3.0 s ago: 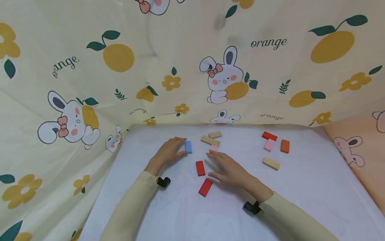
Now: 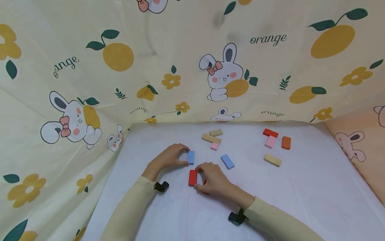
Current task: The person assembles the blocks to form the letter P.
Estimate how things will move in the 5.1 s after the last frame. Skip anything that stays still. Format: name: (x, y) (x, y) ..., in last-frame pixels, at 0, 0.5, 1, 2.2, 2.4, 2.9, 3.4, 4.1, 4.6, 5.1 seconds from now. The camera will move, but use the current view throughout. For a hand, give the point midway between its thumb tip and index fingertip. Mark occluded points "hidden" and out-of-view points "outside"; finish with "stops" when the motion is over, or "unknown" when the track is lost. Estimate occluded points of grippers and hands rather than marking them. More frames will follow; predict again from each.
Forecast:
left hand: (193, 158) (192, 160) (192, 159) (193, 160) (193, 160) (193, 161) (193, 165) stops
right hand: (199, 178) (198, 180) (198, 180) (197, 177) (197, 177) (198, 176) (206, 179) (212, 187) stops

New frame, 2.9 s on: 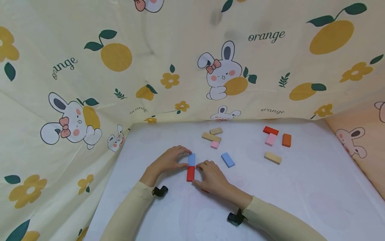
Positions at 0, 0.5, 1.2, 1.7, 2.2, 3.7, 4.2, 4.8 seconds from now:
red block: (207, 185) (207, 185) (208, 184) (208, 183) (207, 183) (191, 191) stops
right hand: (198, 175) (206, 178) (212, 186) (213, 187) (213, 186) (198, 192) stops

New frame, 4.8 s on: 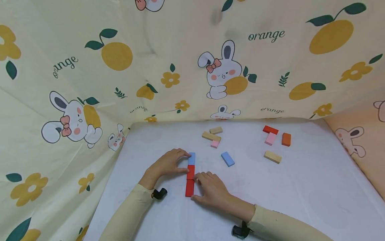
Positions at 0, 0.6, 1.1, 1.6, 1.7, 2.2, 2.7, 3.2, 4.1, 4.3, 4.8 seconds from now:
light blue block: (227, 159) (227, 159) (227, 159) (227, 159) (227, 159) (227, 159) (228, 159) (228, 159) (221, 158) (217, 158) (205, 151)
right hand: (197, 189) (196, 189) (198, 185) (208, 170) (211, 166) (222, 154) (231, 158) (233, 158) (228, 158) (223, 157) (212, 151)

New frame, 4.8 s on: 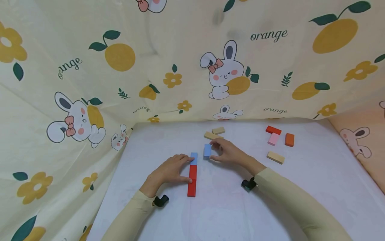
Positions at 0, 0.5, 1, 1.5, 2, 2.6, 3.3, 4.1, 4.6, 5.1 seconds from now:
light blue block: (207, 151) (199, 146) (196, 145) stops
small pink block: (217, 144) (217, 144) (217, 144) (217, 144) (217, 144) (217, 144) (217, 144) (217, 144) (215, 145) (209, 148)
right hand: (214, 151) (206, 146) (202, 145) (202, 146) (201, 147) (201, 147) (208, 140) (225, 135) (221, 137) (214, 136)

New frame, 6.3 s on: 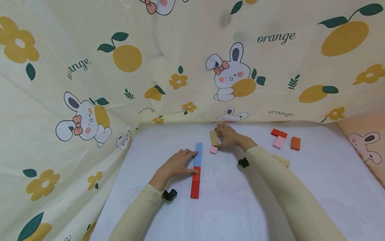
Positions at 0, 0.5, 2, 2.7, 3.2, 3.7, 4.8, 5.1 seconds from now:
long natural wood block: (214, 138) (209, 135) (203, 136) (200, 136) stops
right hand: (218, 138) (214, 135) (209, 135) (206, 134) (206, 134) (217, 131) (231, 132) (227, 131)

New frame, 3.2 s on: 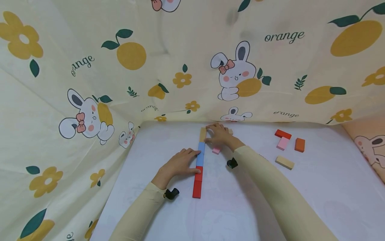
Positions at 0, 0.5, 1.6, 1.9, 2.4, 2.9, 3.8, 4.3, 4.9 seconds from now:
short natural wood block: (229, 131) hidden (226, 132) (223, 132) (217, 131) (214, 130) stops
right hand: (209, 134) (220, 131) (234, 132) (230, 131) (224, 130) (221, 130) (220, 129) (227, 131) (251, 141)

